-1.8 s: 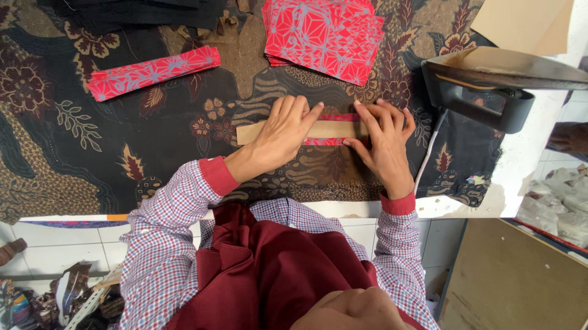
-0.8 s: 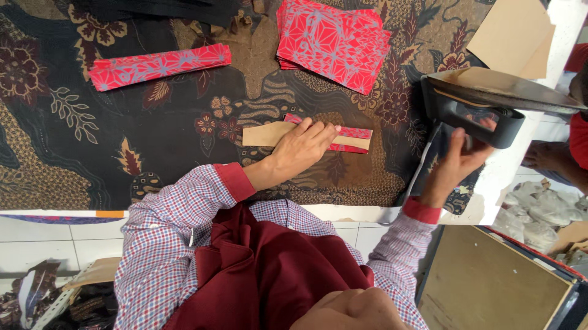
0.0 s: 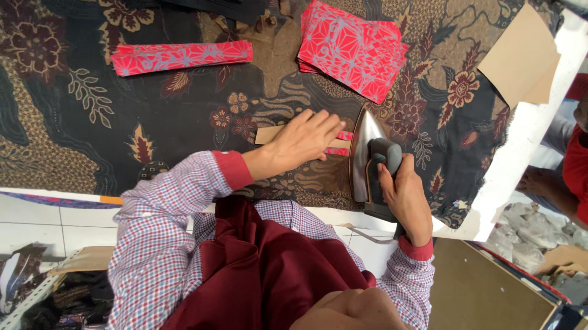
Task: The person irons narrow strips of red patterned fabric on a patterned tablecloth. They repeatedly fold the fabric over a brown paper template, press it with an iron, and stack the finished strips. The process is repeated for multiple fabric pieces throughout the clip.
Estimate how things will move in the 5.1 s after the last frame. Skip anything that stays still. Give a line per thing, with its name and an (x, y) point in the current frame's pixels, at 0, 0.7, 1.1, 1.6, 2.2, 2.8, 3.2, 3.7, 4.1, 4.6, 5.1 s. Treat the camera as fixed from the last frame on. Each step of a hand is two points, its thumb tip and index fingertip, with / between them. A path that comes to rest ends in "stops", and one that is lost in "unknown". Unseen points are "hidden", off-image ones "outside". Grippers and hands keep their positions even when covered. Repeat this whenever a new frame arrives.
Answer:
clothes iron: (373, 160) (353, 138) (352, 126) (356, 165) (368, 161) (479, 132) stops
brown paper template strip: (322, 140) (308, 137) (313, 135) (311, 136) (308, 134) (307, 136) (268, 129) (200, 132) stops
red patterned fabric strip: (340, 142) (314, 141) (326, 143) (331, 135) (328, 136) (335, 138) (332, 138) (332, 135) stops
left hand: (319, 159)/(339, 121) (299, 151)/(300, 140) (300, 153)/(295, 137) (292, 143)/(290, 139) (282, 135)/(285, 112) (281, 135)/(289, 119) (237, 118)/(243, 110) (302, 161)/(307, 153) (308, 149)/(315, 139) (310, 135)/(316, 127) (305, 135)/(318, 125)
right hand: (381, 164)/(396, 167) (354, 147)/(373, 137) (357, 138)/(372, 127) (352, 178)/(367, 164) (370, 169)/(385, 150) (417, 162)/(424, 163) (368, 153)/(373, 151) (357, 161)/(354, 149) (340, 161)/(359, 133) (366, 142)/(371, 141) (362, 136)/(376, 140)

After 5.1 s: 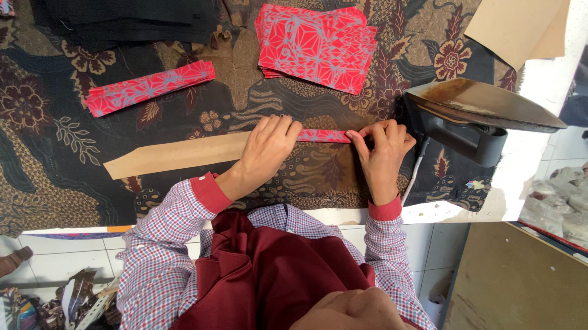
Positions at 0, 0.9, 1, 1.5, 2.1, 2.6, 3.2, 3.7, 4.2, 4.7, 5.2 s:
clothes iron: (473, 117) (473, 117) (473, 117) (478, 120) (367, 157) (361, 154) (342, 151) (301, 148) (327, 150) (414, 133) (472, 92)
red patterned fabric strip: (318, 136) (314, 133) (312, 133) (312, 137) (304, 142) (300, 141) (292, 140) (284, 139) (276, 138) (309, 137) (302, 138)
left hand: (284, 142)/(294, 130) (305, 150)/(320, 130) (305, 150)/(319, 130) (303, 150)/(320, 133) (284, 139)/(285, 128) (280, 142)/(271, 138) (279, 133)/(268, 130) (256, 124)/(261, 112) (265, 130)/(277, 125) (280, 130)/(274, 123) (275, 130)/(272, 122)
right hand: (347, 133)/(363, 135) (316, 169)/(342, 135) (315, 171)/(342, 134) (475, 141)/(486, 135) (364, 164)/(385, 156) (362, 161)/(385, 155) (349, 163)/(363, 148) (309, 156)/(327, 148) (330, 155)/(352, 148) (430, 125)/(444, 120) (430, 134)/(436, 137)

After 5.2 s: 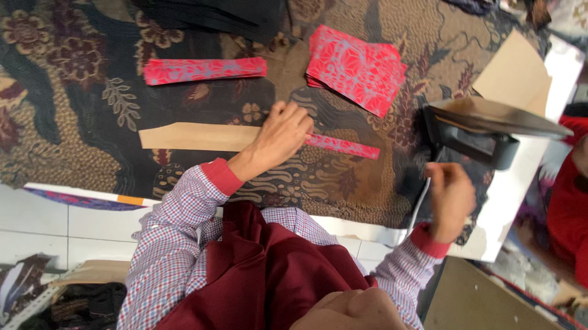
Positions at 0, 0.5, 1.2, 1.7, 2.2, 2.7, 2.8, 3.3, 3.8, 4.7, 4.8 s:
brown paper template strip: (210, 138) (210, 138) (210, 138) (210, 138) (210, 138) (210, 138) (210, 138) (216, 134) (270, 156) (314, 156) (313, 155)
red patterned fabric strip: (336, 145) (272, 104) (203, 62) (208, 71) stops
red patterned fabric strip: hidden hidden hidden (351, 72) (360, 72) (361, 77) (362, 88) (322, 152) (333, 154) (332, 161) (332, 161)
left hand: (308, 137)/(308, 129) (232, 102)/(228, 98) (158, 60)/(154, 50) (330, 83)/(332, 77) (330, 65)/(335, 58) (347, 62)/(350, 54) (331, 91)/(335, 82) (238, 149)/(241, 118) (292, 159)/(294, 153) (283, 147)/(282, 141) (283, 147)/(281, 141)
right hand: (431, 165)/(435, 170) (322, 105)/(316, 97) (280, 52)/(273, 40) (357, 99)/(369, 77) (349, 100)/(367, 76) (385, 92)/(389, 79) (389, 117)/(391, 103) (353, 180)/(346, 164) (334, 191)/(347, 169) (367, 171)/(388, 165) (366, 172)/(388, 166)

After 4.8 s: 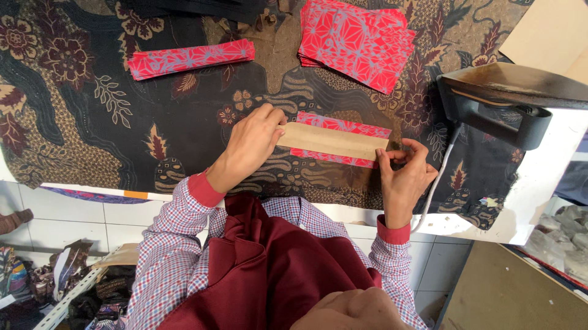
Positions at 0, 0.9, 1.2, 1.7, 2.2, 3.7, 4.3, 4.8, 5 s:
clothes iron: (509, 100) (509, 100) (509, 100) (509, 100) (509, 100) (373, 161) (373, 163) (368, 144) (352, 132)
brown paper template strip: (314, 138) (324, 137) (328, 138) (329, 137) (331, 138) (312, 141) (319, 145) (322, 144) (314, 142)
red patterned fabric strip: (341, 140) (342, 138) (343, 133) (342, 135) (348, 141) (344, 142) (338, 144) (331, 146) (324, 148)
left hand: (283, 130)/(281, 123) (319, 159)/(325, 151) (325, 162)/(327, 144) (316, 142)/(324, 131) (321, 139)/(343, 122) (340, 155)/(344, 136) (310, 164)/(320, 114) (309, 152)/(315, 131) (307, 153)/(306, 141)
right hand: (380, 151)/(405, 143) (365, 159)/(366, 148) (362, 158)/(367, 152) (366, 151)/(373, 147) (367, 149)/(372, 123) (384, 170)/(397, 172) (383, 171)/(399, 175) (369, 157)/(395, 148) (351, 148)/(371, 137)

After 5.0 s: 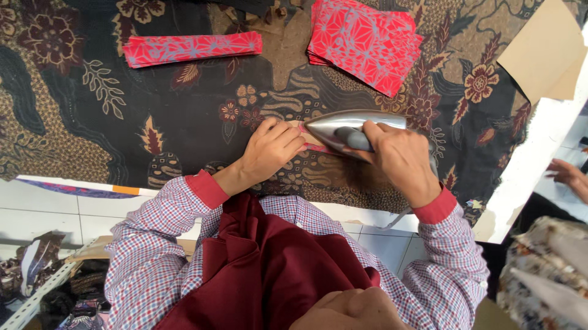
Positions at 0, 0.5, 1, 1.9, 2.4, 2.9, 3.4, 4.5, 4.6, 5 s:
clothes iron: (356, 133) (379, 146) (340, 162) (494, 116) stops
brown paper template strip: (311, 139) (314, 141) (308, 138) (309, 136) (292, 132) (191, 122) stops
red patterned fabric strip: (322, 146) (329, 138) (334, 136) (334, 139) (330, 139) (329, 138) (331, 139) (336, 135) (337, 136) (329, 135)
left hand: (303, 150)/(303, 138) (299, 152)/(291, 143) (289, 139)/(290, 134) (275, 130)/(282, 118) (255, 123)/(262, 115) (224, 130)/(225, 115) (313, 155)/(314, 149) (316, 135)/(324, 125) (320, 137)/(328, 127) (327, 148)/(345, 132)
right hand: (350, 147)/(371, 137) (375, 169)/(399, 156) (334, 179)/(353, 168) (474, 138)/(477, 131) (368, 152)/(373, 151) (364, 160)/(364, 154) (348, 159)/(360, 138) (363, 140)/(373, 144) (363, 140)/(373, 144) (421, 140)/(445, 147)

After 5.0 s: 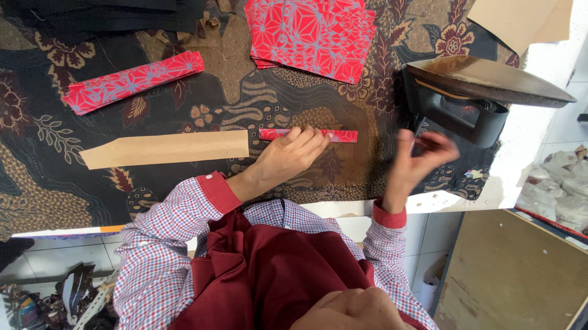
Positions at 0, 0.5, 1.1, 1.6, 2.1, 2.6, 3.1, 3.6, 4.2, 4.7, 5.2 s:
clothes iron: (476, 95) (407, 134) (371, 150) (369, 152) (361, 152) (297, 146) (315, 148) (411, 128) (468, 106) stops
red patterned fabric strip: (310, 136) (309, 136) (309, 138) (302, 139) (300, 139) (287, 138) (274, 137) (310, 137) (303, 142) (161, 101) (107, 82)
left hand: (310, 149)/(326, 129) (310, 150)/(325, 130) (286, 145)/(277, 133) (268, 138)/(260, 137) (267, 136)/(259, 137) (246, 130)/(246, 122) (262, 147)/(270, 137) (273, 137)/(270, 131) (262, 136)/(267, 127) (99, 114)/(96, 107) (51, 91)/(37, 83)
right hand: (409, 125)/(436, 129) (411, 143)/(436, 141) (366, 164)/(386, 154) (367, 162)/(387, 153) (363, 166)/(380, 152) (304, 159)/(326, 149) (323, 156)/(344, 145) (430, 120)/(441, 111) (367, 145)/(379, 124) (230, 83)/(223, 76) (172, 47)/(169, 38)

